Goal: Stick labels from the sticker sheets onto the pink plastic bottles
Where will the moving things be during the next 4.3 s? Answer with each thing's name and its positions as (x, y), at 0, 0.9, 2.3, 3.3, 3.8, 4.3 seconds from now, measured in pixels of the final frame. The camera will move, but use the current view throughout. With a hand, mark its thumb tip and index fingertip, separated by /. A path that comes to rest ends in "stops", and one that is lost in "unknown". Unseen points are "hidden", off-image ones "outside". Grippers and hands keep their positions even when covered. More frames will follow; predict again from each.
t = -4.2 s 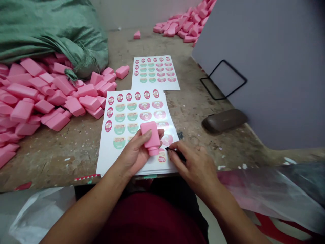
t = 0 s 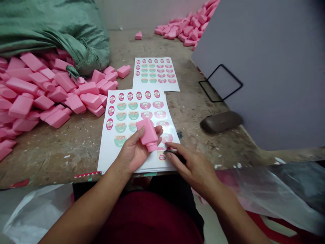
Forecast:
black tweezers: (176, 155) (175, 153) (183, 155) (178, 153) (183, 146) (188, 140)
pink plastic bottle: (147, 134) (148, 136) (162, 158) (158, 162) (43, 229) hidden
left hand: (145, 127)/(152, 124) (148, 128)/(153, 125) (156, 137)/(159, 137) (174, 164)/(157, 142) outside/(63, 195) (68, 123)/(61, 119)
right hand: (170, 154)/(165, 146) (167, 153)/(165, 152) (171, 152)/(172, 141) (163, 152)/(166, 144) unknown

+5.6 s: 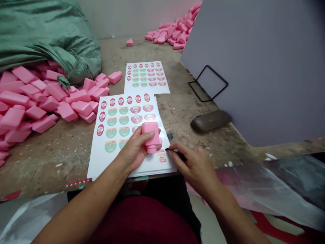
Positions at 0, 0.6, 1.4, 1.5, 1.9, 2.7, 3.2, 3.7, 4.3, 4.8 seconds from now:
black tweezers: (177, 154) (176, 153) (177, 152) (177, 152) (177, 152) (174, 168) (201, 154) (179, 154) (177, 153) (174, 155)
pink plastic bottle: (151, 136) (151, 136) (151, 137) (151, 137) (151, 137) (148, 135) (153, 146) (155, 161) stops
pink and cream label: (162, 157) (162, 157) (162, 157) (162, 157) (162, 157) (162, 158) (179, 159) (160, 158) stops
left hand: (156, 132)/(154, 126) (156, 133)/(155, 126) (155, 133)/(154, 127) (155, 133)/(154, 127) (154, 133)/(154, 126) (151, 131)/(153, 126) (159, 142)/(155, 129) (144, 137)/(154, 139) (144, 136)/(153, 139) (157, 147)/(153, 140)
right hand: (171, 151)/(169, 153) (170, 149)/(169, 153) (171, 149)/(168, 151) (171, 150)/(168, 151) (171, 149)/(169, 152) (165, 168)/(162, 151) (180, 149)/(181, 151) (165, 151)/(170, 141) (164, 150)/(169, 141) (164, 151)/(167, 143)

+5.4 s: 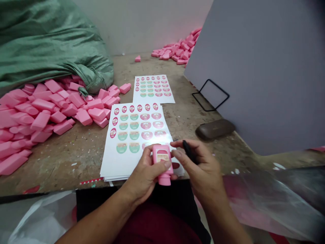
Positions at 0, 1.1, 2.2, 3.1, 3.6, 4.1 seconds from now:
black tweezers: (190, 152) (158, 171) (153, 173) (184, 71) (158, 98) hidden
sticker sheet: (139, 138) (139, 138) (137, 139) (156, 70) (151, 88) (153, 91)
left hand: (174, 162)/(164, 149) (78, 178)/(81, 173) (101, 158)/(96, 151) unknown
right hand: (173, 149)/(175, 145) (150, 171)/(148, 162) (145, 170)/(144, 161) (178, 67)/(176, 71) (154, 101)/(156, 97) unknown

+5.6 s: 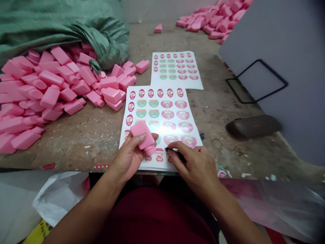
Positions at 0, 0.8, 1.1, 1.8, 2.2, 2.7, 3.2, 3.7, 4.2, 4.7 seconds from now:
black tweezers: (176, 154) (175, 153) (176, 153) (176, 154) (175, 153) (175, 153) (189, 169) (199, 152) (188, 152) (184, 151)
pink plastic bottle: (144, 137) (145, 139) (145, 139) (145, 139) (145, 138) (145, 138) (144, 137) (163, 157) stops
pink and cream label: (170, 157) (170, 157) (170, 157) (170, 157) (170, 157) (170, 157) (163, 162) (174, 155) (167, 156) (166, 156)
left hand: (146, 134)/(145, 127) (146, 132)/(146, 129) (147, 132)/(146, 129) (146, 132)/(146, 129) (146, 132)/(147, 129) (145, 131)/(146, 127) (144, 130)/(145, 127) (158, 139)/(157, 132) (148, 135)/(157, 135) (153, 136)/(157, 135)
right hand: (171, 151)/(167, 150) (170, 149)/(170, 149) (170, 149)/(169, 150) (170, 150)/(170, 152) (169, 149)/(169, 150) (170, 150)/(168, 150) (170, 170)/(165, 159) (177, 151)/(183, 146) (173, 150)/(180, 143) (169, 149)/(175, 144)

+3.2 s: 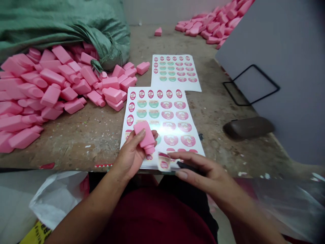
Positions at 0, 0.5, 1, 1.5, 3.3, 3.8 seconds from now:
black tweezers: (190, 167) (200, 150) (189, 150) (185, 150) hidden (173, 149)
pink plastic bottle: (145, 136) (165, 156) (165, 155) (164, 155) (49, 235) hidden
pink and cream label: (164, 161) (176, 153) (169, 154) (167, 155) hidden hidden
left hand: (145, 130)/(146, 127) (161, 138)/(158, 131) (151, 134)/(159, 135) (155, 135)/(158, 135) (71, 204)/(80, 175) (79, 110)/(73, 103)
right hand: (171, 169)/(166, 158) (179, 149)/(184, 145) (174, 149)/(182, 142) (171, 148)/(176, 143) unknown

